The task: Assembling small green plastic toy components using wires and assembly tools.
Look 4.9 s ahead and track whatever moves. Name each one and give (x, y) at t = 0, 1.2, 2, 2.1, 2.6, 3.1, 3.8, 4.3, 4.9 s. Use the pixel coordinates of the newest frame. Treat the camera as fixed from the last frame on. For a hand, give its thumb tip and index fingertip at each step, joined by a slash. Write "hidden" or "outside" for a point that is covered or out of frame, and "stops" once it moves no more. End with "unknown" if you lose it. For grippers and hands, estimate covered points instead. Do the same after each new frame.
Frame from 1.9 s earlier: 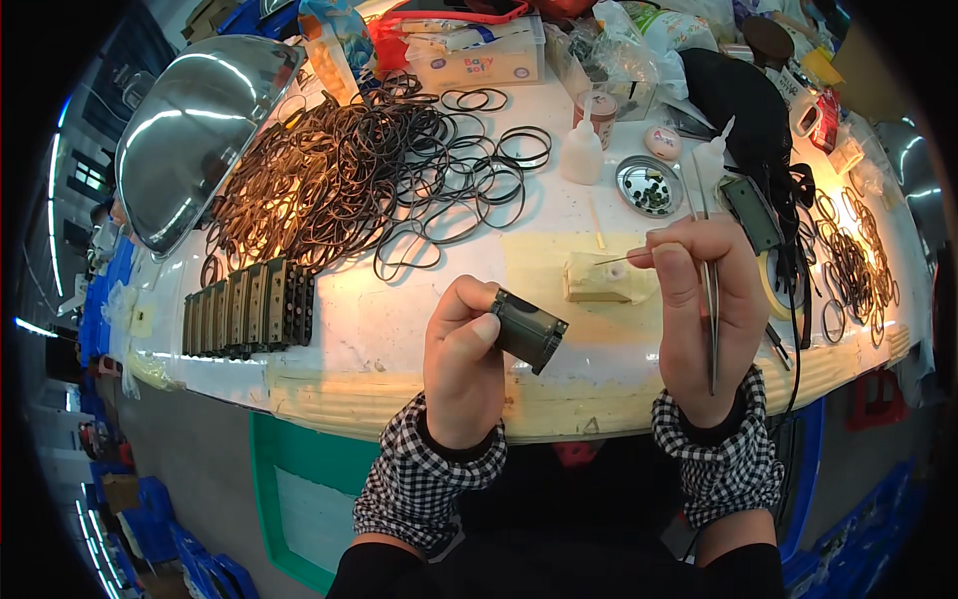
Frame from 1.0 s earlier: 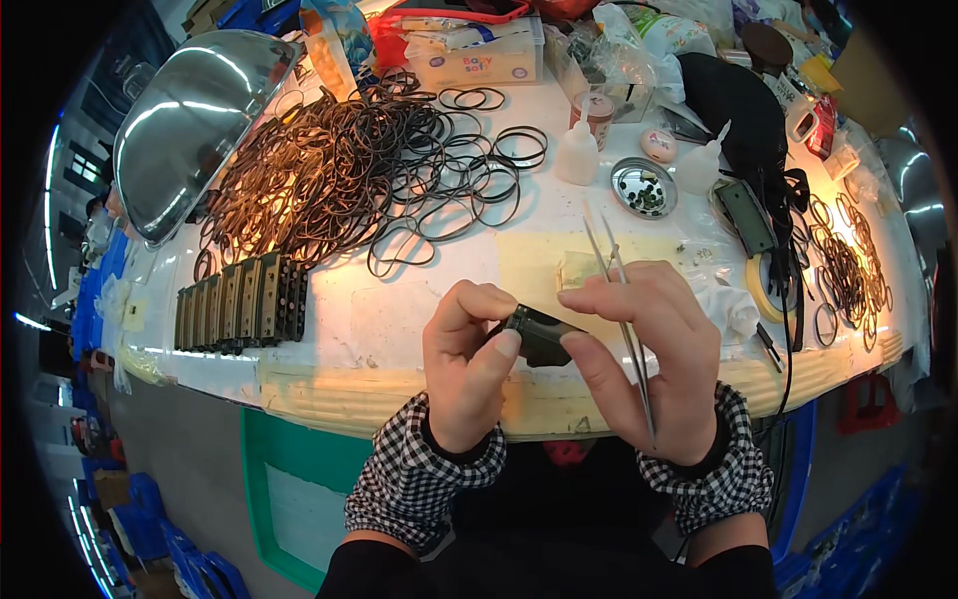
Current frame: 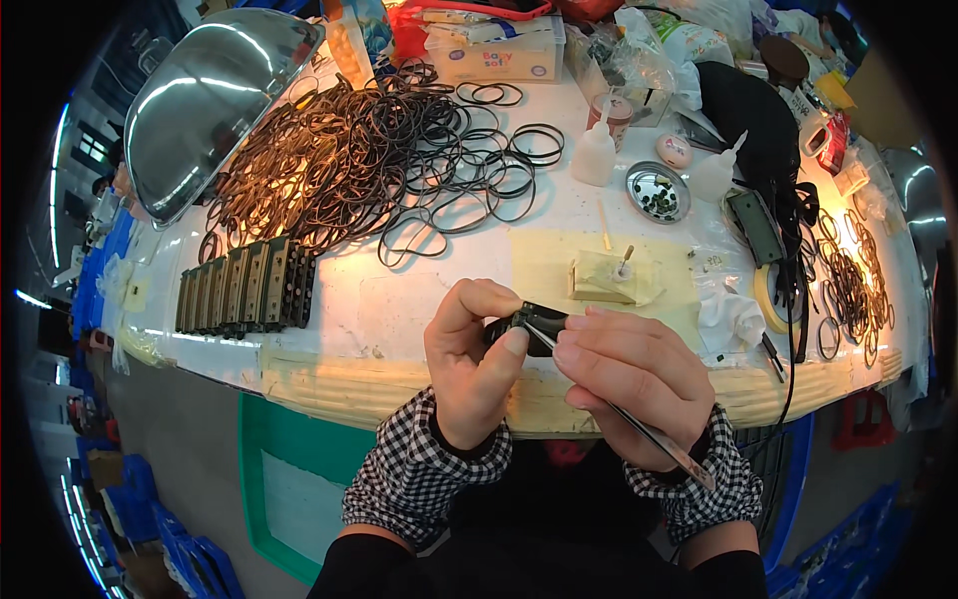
green toy tank chassis with tracks: (537, 328) (554, 317) (579, 285) (524, 279) (486, 308) (508, 335) (514, 329) (521, 334) (546, 339)
metal tweezers: (623, 409) (628, 340) (703, 305) (678, 302) (594, 391) (594, 390) (575, 398) (579, 409) (623, 385)
left hand: (520, 337)/(510, 314) (522, 317)/(530, 299) (547, 333)/(546, 301) (497, 302)/(476, 276) (448, 287)/(445, 269) (493, 323)/(475, 319) (495, 309)/(478, 307) (504, 319)/(493, 314) (537, 370)/(540, 303)
right hand: (561, 394)/(564, 354) (572, 325)/(593, 302) (636, 264)/(654, 255) (620, 279)/(637, 259) (537, 383)/(550, 388) (547, 384)/(551, 385) (534, 382)/(542, 386) (534, 393)/(545, 394) (559, 370)/(597, 362)

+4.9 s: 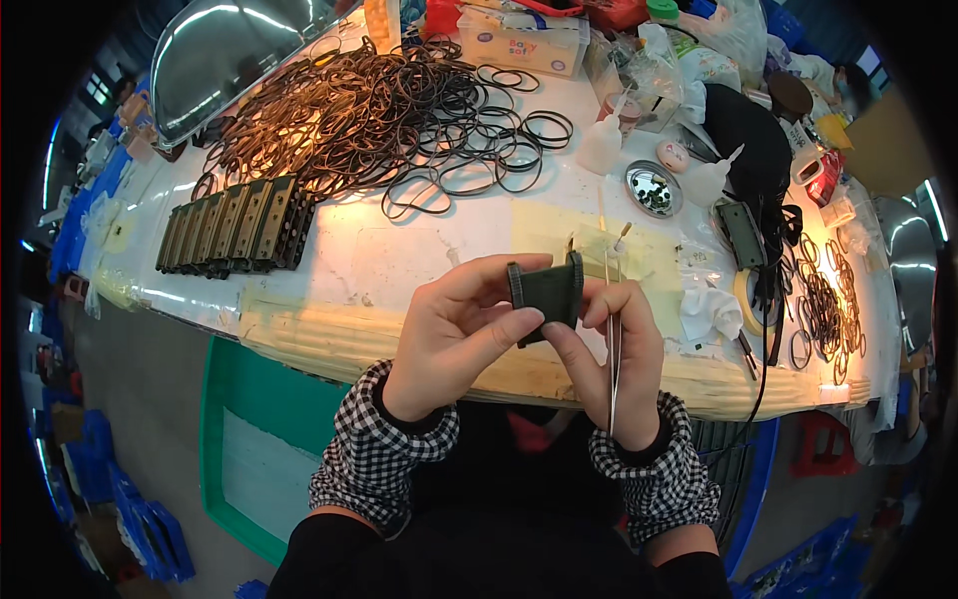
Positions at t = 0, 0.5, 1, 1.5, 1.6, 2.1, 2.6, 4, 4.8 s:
green toy tank chassis with tracks: (545, 295) (530, 303) (532, 331) (534, 324) (534, 321) (506, 330) (482, 354) (165, 223) (160, 219)
metal tweezers: (614, 347) (623, 356) (633, 336) (634, 320) (634, 318) (560, 382) (541, 378) (598, 335) (598, 337)
left hand: (534, 322)/(543, 258) (510, 325)/(529, 298) (512, 316)/(530, 272) (511, 326)/(522, 263) (514, 329)/(520, 262) (439, 290)/(489, 288) (462, 357)/(494, 317) (171, 226)/(156, 224) (168, 226)/(153, 217)
right hand: (552, 328)/(591, 323) (557, 336)/(593, 342) (570, 311)/(594, 304) (572, 292)/(592, 281) (569, 294)/(591, 283) (523, 383)/(534, 393) (516, 384)/(530, 389) (548, 320)/(581, 323) (551, 321)/(584, 324)

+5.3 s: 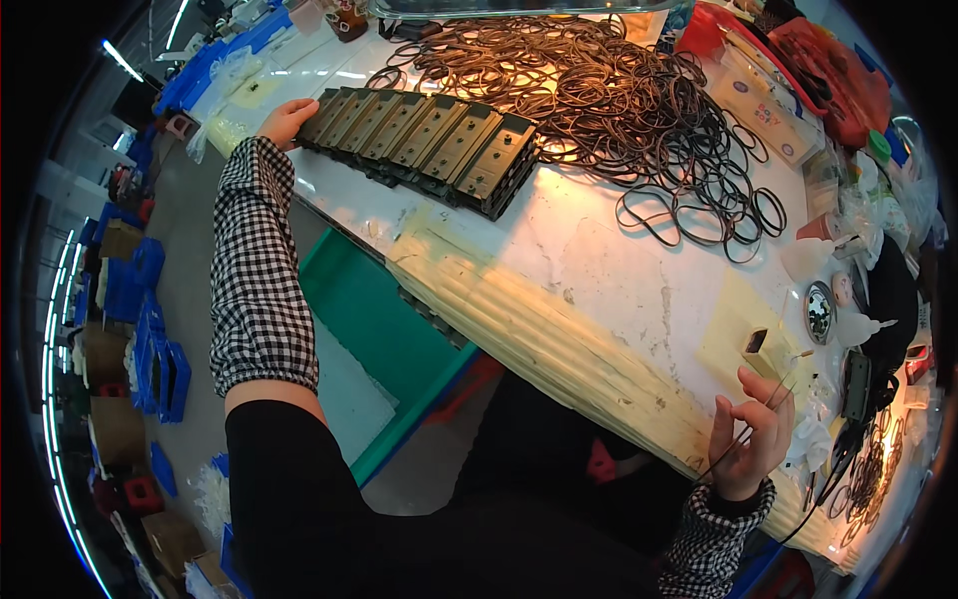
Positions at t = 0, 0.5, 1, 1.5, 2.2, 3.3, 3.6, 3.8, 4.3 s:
left hand: (317, 104)/(313, 105) (294, 110)/(294, 111) (298, 112)/(295, 111) (299, 118)/(298, 119) (310, 112)/(309, 120) (302, 138)/(300, 141) (300, 138)/(299, 139) (303, 139)/(301, 139) (277, 154)/(275, 158)

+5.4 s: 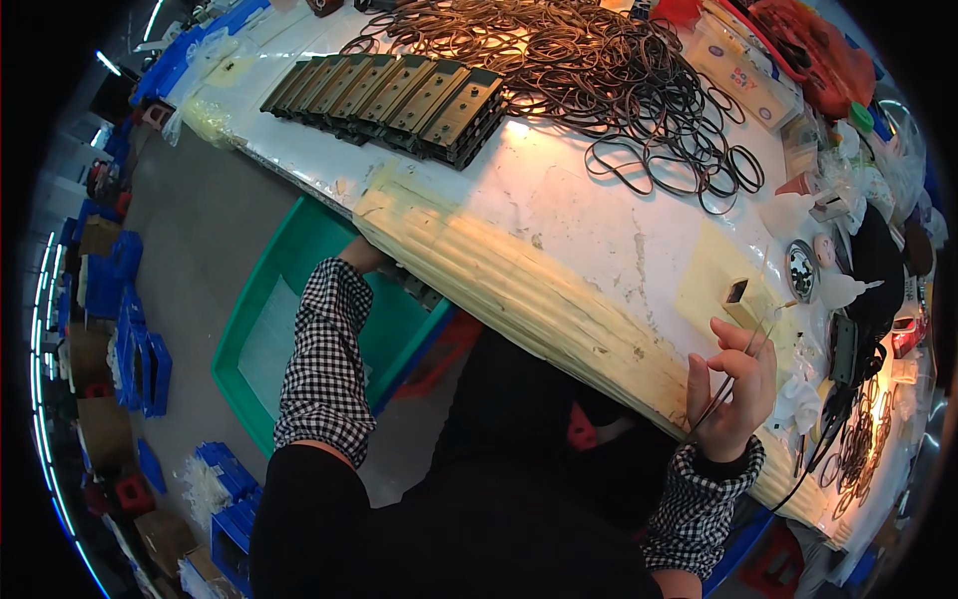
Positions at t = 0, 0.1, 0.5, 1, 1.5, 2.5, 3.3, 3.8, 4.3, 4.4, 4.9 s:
metal tweezers: (724, 389) (724, 388) (722, 387) (721, 389) (718, 390) (657, 371) (656, 341) stops
stack of green toy tank chassis: hidden hidden hidden hidden hidden (362, 323) (581, 197) (565, 198) (576, 182) stops
green toy tank chassis without tracks: hidden hidden hidden hidden hidden (332, 314) (542, 169) (531, 165) (548, 158) stops
left hand: (398, 248)/(394, 232) (396, 248)/(395, 231) (399, 247)/(400, 236) (430, 267)/(425, 244) (447, 278)/(440, 253) (334, 345)/(363, 278) (567, 160)/(552, 137) (555, 159)/(520, 121) (586, 188)/(542, 115) (582, 186)/(543, 117) (570, 164)/(536, 110)
right hand: (691, 349)/(718, 361) (691, 349)/(717, 360) (692, 349)/(716, 360) (690, 349)/(716, 360) (689, 350)/(714, 359) (671, 352)/(679, 339) (635, 594)/(631, 591) (643, 577)/(625, 590) (688, 364)/(702, 365) (689, 361)/(702, 369) (689, 355)/(700, 367)

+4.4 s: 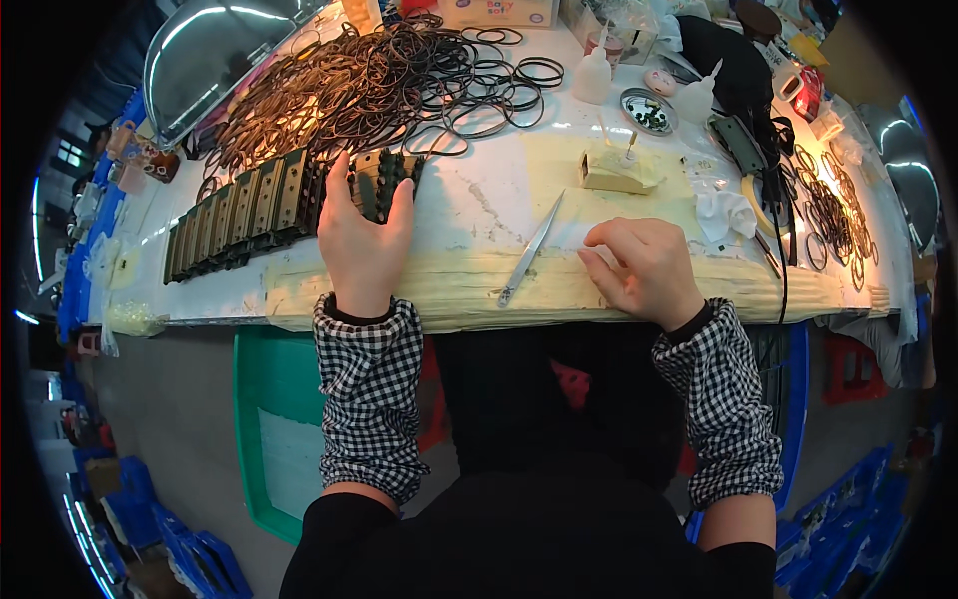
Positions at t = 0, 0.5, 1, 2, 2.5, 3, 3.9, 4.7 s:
metal tweezers: (531, 252) (531, 252) (531, 252) (472, 255) (436, 258) (691, 300) (874, 242) (875, 210)
green toy tank chassis without tracks: (368, 183) (368, 184) (337, 180) (324, 180) (315, 180) (592, 286) (527, 247) (555, 248)
left hand: (406, 185)/(349, 157) (385, 176)/(341, 155) (349, 185)/(319, 160) (369, 167)/(322, 137) (320, 182)/(274, 155) (518, 230)/(570, 241) (522, 228)/(536, 188) (541, 198)/(571, 199)
right hand: (586, 254)/(602, 252) (583, 249)/(600, 252) (532, 260)/(538, 252) (438, 256)/(440, 244) (460, 269)/(463, 251) (647, 288)/(661, 257) (871, 217)/(863, 230) (865, 199)/(868, 193)

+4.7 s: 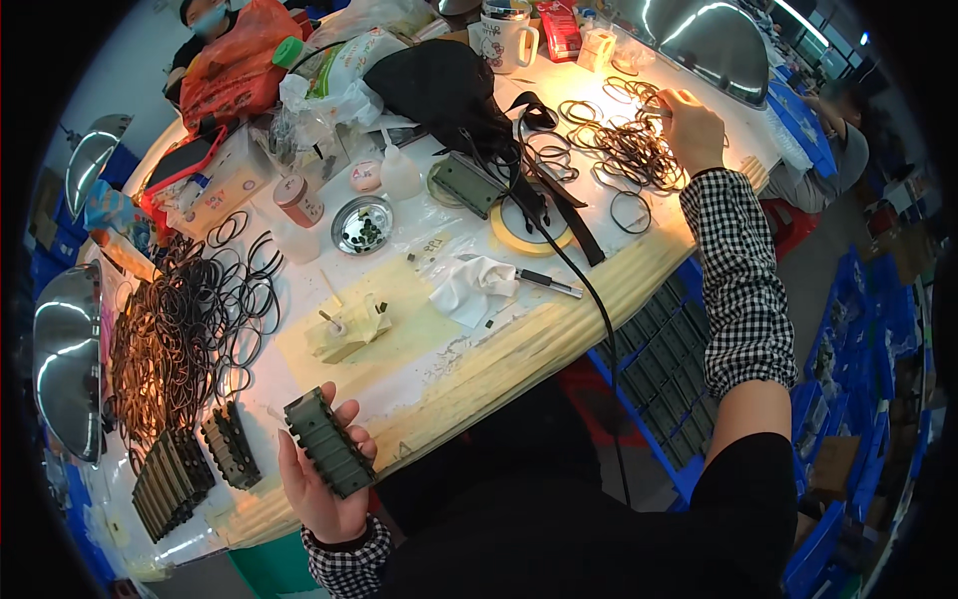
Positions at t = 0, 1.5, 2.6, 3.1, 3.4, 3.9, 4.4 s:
metal tweezers: (677, 108) (457, 333) (440, 408) (442, 426) (425, 415) (387, 366) (393, 347)
green toy tank chassis without tracks: (328, 443) (342, 455) (351, 485) (359, 483) (330, 482) (307, 461) (309, 458)
black rubber track loop: (653, 114) (391, 394) (387, 426) (402, 444) (374, 428) (338, 414) (343, 412)
left hand: (289, 428)/(325, 384) (325, 459)/(350, 400) (348, 513)/(364, 450) (360, 511)/(381, 448) (331, 511)/(352, 451) (300, 476)/(314, 413) (297, 465)/(311, 407)
right hand: (661, 103)/(661, 95) (412, 372)/(398, 356) (411, 404)/(399, 393) (413, 410)/(396, 404) (398, 401)/(371, 393) (351, 390)/(330, 375) (358, 382)/(338, 362)

